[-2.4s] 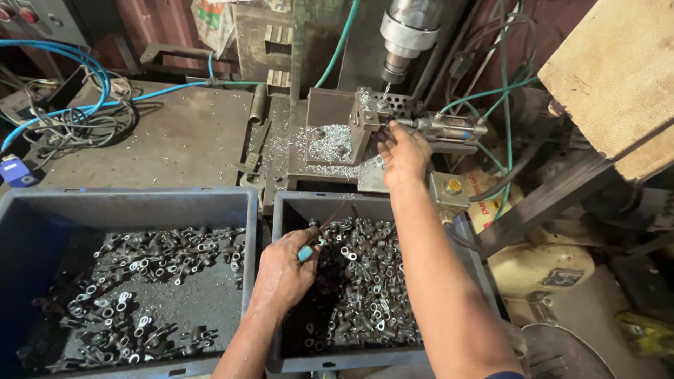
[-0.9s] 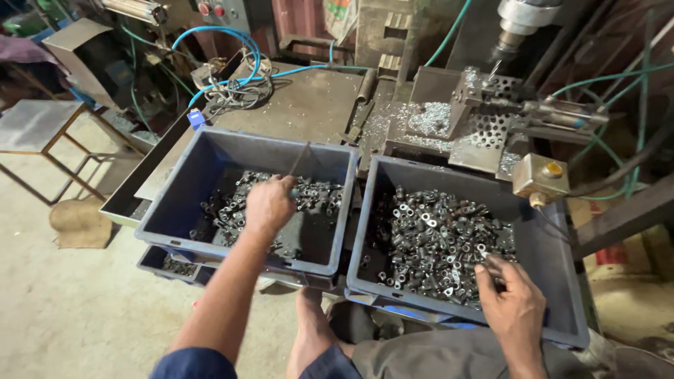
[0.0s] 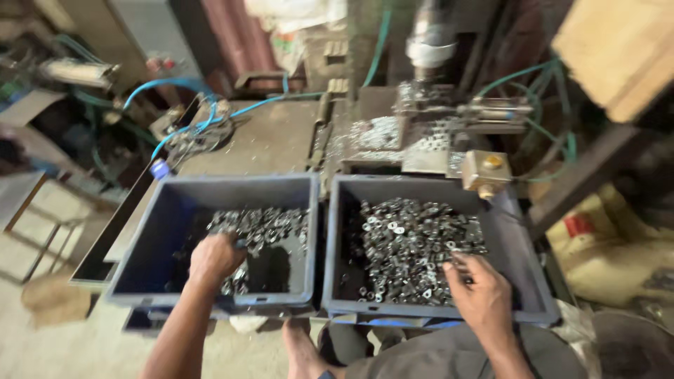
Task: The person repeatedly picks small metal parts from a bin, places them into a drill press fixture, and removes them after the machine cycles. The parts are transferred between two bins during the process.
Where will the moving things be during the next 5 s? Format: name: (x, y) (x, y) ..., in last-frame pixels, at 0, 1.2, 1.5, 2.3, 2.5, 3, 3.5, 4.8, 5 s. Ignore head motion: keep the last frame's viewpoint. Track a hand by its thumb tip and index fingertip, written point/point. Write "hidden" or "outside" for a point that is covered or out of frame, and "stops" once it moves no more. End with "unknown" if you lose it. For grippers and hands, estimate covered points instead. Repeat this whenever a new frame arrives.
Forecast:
thin file with blue handle: (239, 243) (426, 271) (422, 257) (416, 255) (414, 258) (401, 142) (433, 113) (373, 217) (371, 216)
small dark metal eyelet part: hidden (461, 272) (480, 263) (525, 237) (538, 235) (535, 237) (538, 238) (436, 127) (437, 122)
left hand: (245, 250)/(240, 242) (442, 273)/(441, 271) (443, 264)/(432, 252) (430, 259)/(423, 242) (428, 262)/(424, 249) (406, 149)/(401, 138) (418, 120)/(415, 115) (382, 215)/(379, 204) (382, 213)/(378, 204)
right hand: (447, 265)/(455, 253) (451, 283)/(453, 264) (465, 271)/(467, 257) (530, 252)/(535, 245) (538, 251)/(544, 244) (529, 253)/(531, 245) (530, 255)/(533, 247) (447, 126)/(449, 127) (452, 120)/(454, 123)

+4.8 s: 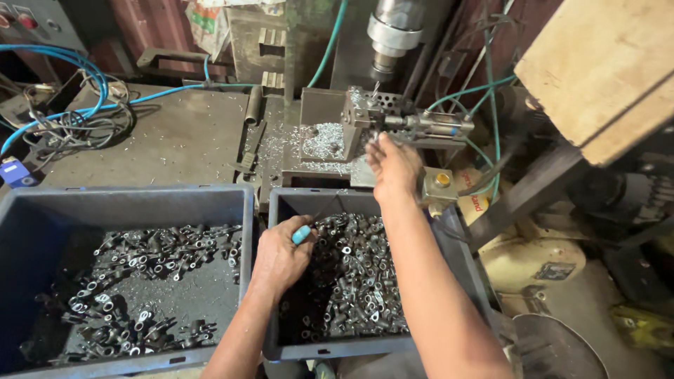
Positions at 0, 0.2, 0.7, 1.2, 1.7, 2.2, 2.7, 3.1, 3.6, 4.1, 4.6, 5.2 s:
thin file with blue handle: (303, 234) (302, 233) (301, 233) (303, 229) (243, 225) (198, 254) (160, 280) (254, 263) (347, 274) (343, 290) (324, 296) (322, 291)
small dark metal eyelet part: (374, 138) (374, 131) (375, 124) (371, 117) stops
small dark metal eyelet part: hidden hidden hidden hidden hidden hidden hidden (307, 274) (382, 283) (405, 270) (408, 264) (463, 251)
left hand: (314, 232)/(310, 219) (314, 230)/(309, 218) (315, 231)/(309, 218) (315, 230)/(310, 212) (245, 228)/(244, 207) (150, 292)/(148, 293) (152, 292)/(145, 287) (286, 267)/(285, 263) (372, 281)/(369, 279) (351, 296)/(353, 274) (324, 300)/(322, 259) (325, 294)/(328, 268)
right hand: (382, 136)/(384, 137) (386, 129)/(388, 133) (383, 122)/(381, 125) (436, 202)/(451, 187) (398, 278)/(404, 265) (397, 281)/(402, 270) (395, 281)/(401, 270) (390, 287)/(397, 270) (391, 292)/(397, 271) (410, 275)/(409, 259) (405, 274)/(409, 257) (469, 266)/(474, 256)

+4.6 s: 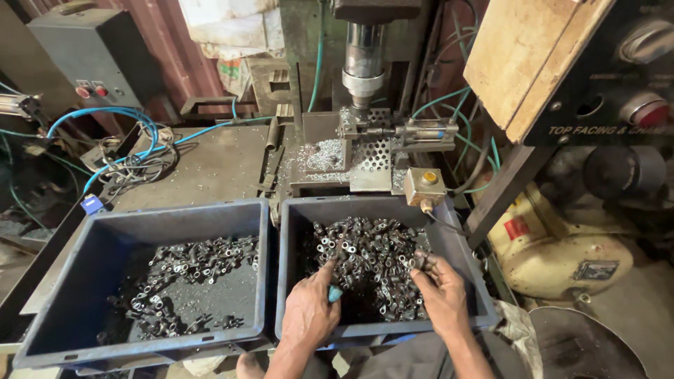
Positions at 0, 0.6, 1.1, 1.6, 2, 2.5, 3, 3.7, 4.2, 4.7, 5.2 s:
thin file with blue handle: (334, 293) (331, 288) (326, 288) (337, 163) (359, 140) (313, 249) (315, 243) (315, 243) (316, 243) (316, 241) (315, 235)
small dark metal eyelet part: (362, 128) (362, 128) (362, 128) (362, 128) (358, 159) (353, 194) hidden hidden hidden hidden hidden
small dark metal eyelet part: (415, 262) (466, 248) (443, 247) (444, 248) (443, 249) (445, 246) (372, 162) (371, 139) (372, 135) (362, 131) (362, 131)
left hand: (334, 297)/(331, 260) (333, 290)/(335, 267) (331, 286)/(330, 268) (335, 170)/(336, 159) (344, 149)/(343, 146) (319, 248)/(320, 234) (321, 241)/(320, 229) (321, 240)/(322, 228) (320, 240)/(322, 228) (321, 238)/(321, 225) (322, 236)/(319, 220)
right hand: (413, 272)/(416, 256) (473, 260)/(478, 250) (449, 258)/(450, 251) (444, 263)/(444, 255) (444, 265)/(444, 257) (450, 257)/(450, 249) (386, 162)/(388, 159) (384, 137)/(386, 139) (384, 135)/(386, 136) (385, 152)/(386, 144) (421, 200)/(435, 183)

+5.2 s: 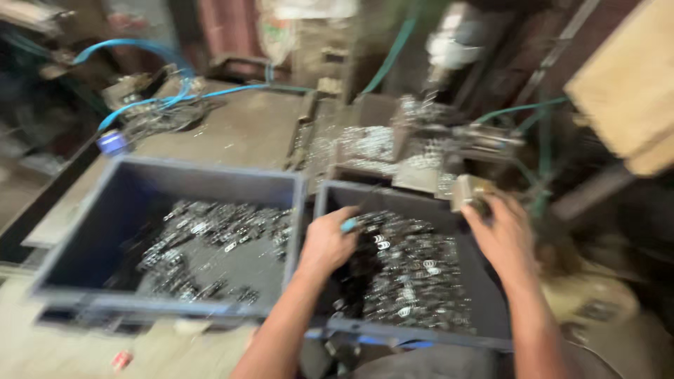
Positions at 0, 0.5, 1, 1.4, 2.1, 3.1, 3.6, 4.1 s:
thin file with blue handle: (350, 223) (289, 214) hidden hidden hidden (303, 262) (407, 290) (387, 282)
small dark metal eyelet part: hidden hidden hidden hidden hidden (337, 247) (435, 285) (444, 284)
left hand: (357, 226)/(356, 209) (290, 220)/(293, 197) (184, 248)/(183, 253) (187, 238)/(186, 244) (184, 240)/(185, 246) (329, 259)/(323, 254) (427, 291)/(420, 283) (403, 282)/(394, 259)
right hand: (468, 210)/(485, 196) (425, 287)/(435, 274) (426, 289)/(434, 278) (426, 286)/(434, 277) (428, 284)/(435, 278) (421, 296)/(429, 273) (421, 300)/(420, 276) (429, 292)/(432, 277)

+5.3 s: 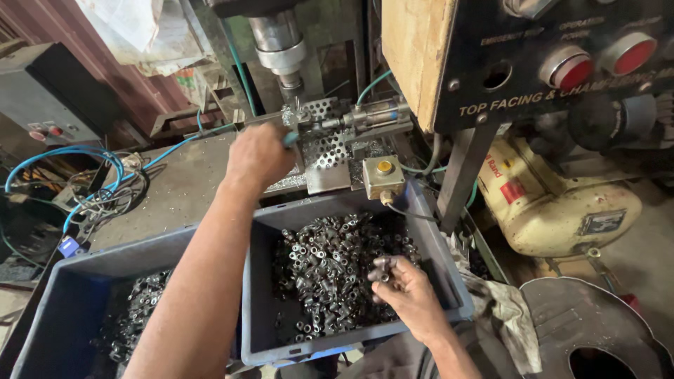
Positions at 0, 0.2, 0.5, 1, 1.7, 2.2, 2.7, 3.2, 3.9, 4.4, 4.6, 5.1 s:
thin file with blue handle: (291, 138) (262, 202) (272, 254) (275, 248) (277, 249) (276, 244) (242, 246) (209, 285) (172, 330) (171, 332) (169, 338) (270, 298)
small dark metal eyelet part: (379, 273) (380, 268) (380, 266) (323, 164) (317, 130) (303, 127) stops
left hand: (283, 154)/(283, 147) (279, 203)/(275, 193) (283, 248)/(279, 236) (282, 244)/(279, 230) (282, 241)/(280, 229) (282, 238)/(279, 224) (253, 236)/(250, 226) (149, 328)/(150, 331) (160, 348)/(161, 345) (159, 353)/(158, 349) (160, 357)/(153, 352) (292, 295)/(284, 290)
right hand: (375, 285)/(373, 266) (383, 278)/(379, 259) (385, 279)/(385, 264) (342, 158)/(343, 158) (334, 126)/(335, 123) (383, 177)/(398, 160) (368, 282)/(377, 261) (363, 286)/(370, 268) (363, 287)/(369, 270) (356, 288)/(364, 273) (353, 289)/(361, 273) (356, 301)/(362, 274)

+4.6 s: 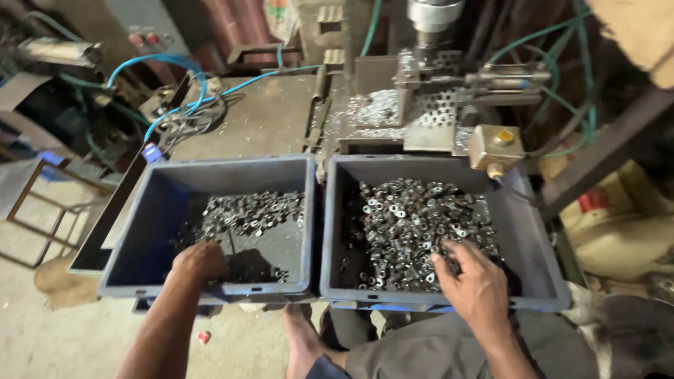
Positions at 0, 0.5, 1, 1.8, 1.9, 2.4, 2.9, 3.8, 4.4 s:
thin file with blue handle: (233, 258) (351, 243) (434, 260) (394, 273) (393, 270) (381, 208) (416, 89) (358, 204) (359, 205)
small dark metal eyelet part: hidden (380, 239) (455, 249) (482, 238) (500, 231) (524, 221) (525, 223) (483, 175) (441, 93)
left hand: (225, 272)/(218, 267) (375, 247)/(364, 240) (458, 260)/(443, 257) (392, 278)/(392, 245) (393, 274)/(389, 254) (386, 210)/(388, 196) (397, 91)/(398, 92) (365, 202)/(363, 187) (368, 201)/(367, 188)
right hand: (435, 256)/(446, 242) (435, 267)/(445, 243) (456, 264)/(452, 241) (474, 248)/(485, 230) (495, 241)/(506, 227) (525, 234)/(527, 222) (529, 234)/(527, 233) (502, 182)/(494, 174) (450, 92)/(452, 92)

